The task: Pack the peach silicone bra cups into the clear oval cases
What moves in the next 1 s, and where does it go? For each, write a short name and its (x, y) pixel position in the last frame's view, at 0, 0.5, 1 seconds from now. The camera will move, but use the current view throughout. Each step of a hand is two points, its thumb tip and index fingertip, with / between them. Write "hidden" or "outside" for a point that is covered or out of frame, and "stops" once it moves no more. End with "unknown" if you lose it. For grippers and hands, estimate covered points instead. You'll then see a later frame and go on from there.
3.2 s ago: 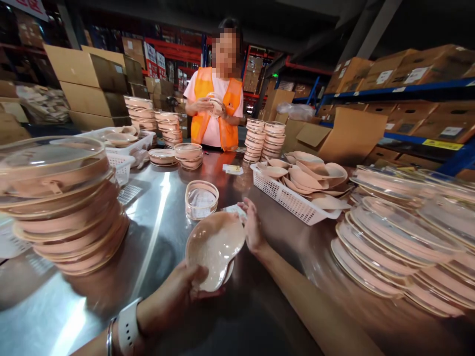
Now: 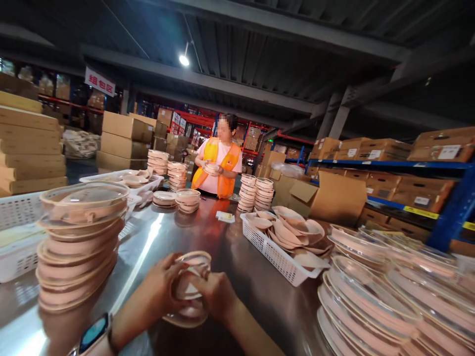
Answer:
clear oval case: (189, 287) (188, 270) (192, 275)
left hand: (182, 299)/(188, 269) (174, 251)/(186, 250) (173, 258)/(188, 252)
right hand: (185, 298)/(182, 276) (194, 276)/(192, 249) (185, 292)/(180, 269)

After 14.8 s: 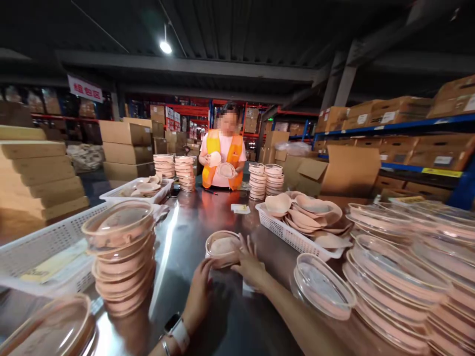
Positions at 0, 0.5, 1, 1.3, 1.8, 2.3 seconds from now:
clear oval case: (224, 248) (218, 257) (236, 280) (241, 279) (236, 276) (241, 307)
left hand: (212, 278)/(215, 264) (209, 270)/(194, 254) (231, 304)/(218, 265) (226, 298)/(219, 259) (225, 291)/(230, 274) (221, 273)/(227, 278)
right hand: (238, 269)/(231, 249) (240, 283)/(236, 278) unknown

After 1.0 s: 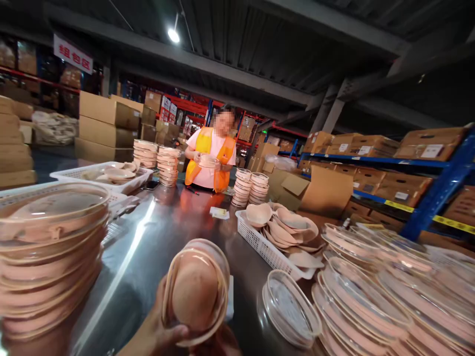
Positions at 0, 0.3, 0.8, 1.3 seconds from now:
clear oval case: (197, 292) (202, 292) (197, 289) (195, 328)
left hand: (184, 323)/(180, 272) (179, 315)/(183, 265) (179, 306)/(190, 285) (179, 284)/(186, 289)

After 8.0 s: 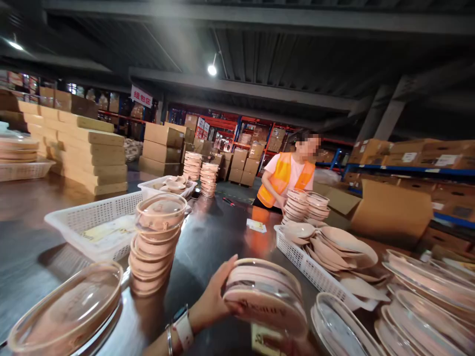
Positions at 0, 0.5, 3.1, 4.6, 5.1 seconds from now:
clear oval case: (345, 329) (345, 329) (326, 313) outside outside
clear oval case: (265, 296) (271, 322) hidden hidden hidden
clear oval case: hidden (454, 342) (454, 342) (457, 350) outside
left hand: (244, 318)/(238, 260) (249, 334)/(247, 281) (228, 314)/(233, 308) outside outside
right hand: (287, 290)/(276, 285) (314, 350)/outside (327, 337)/(324, 316) outside/(442, 343) outside

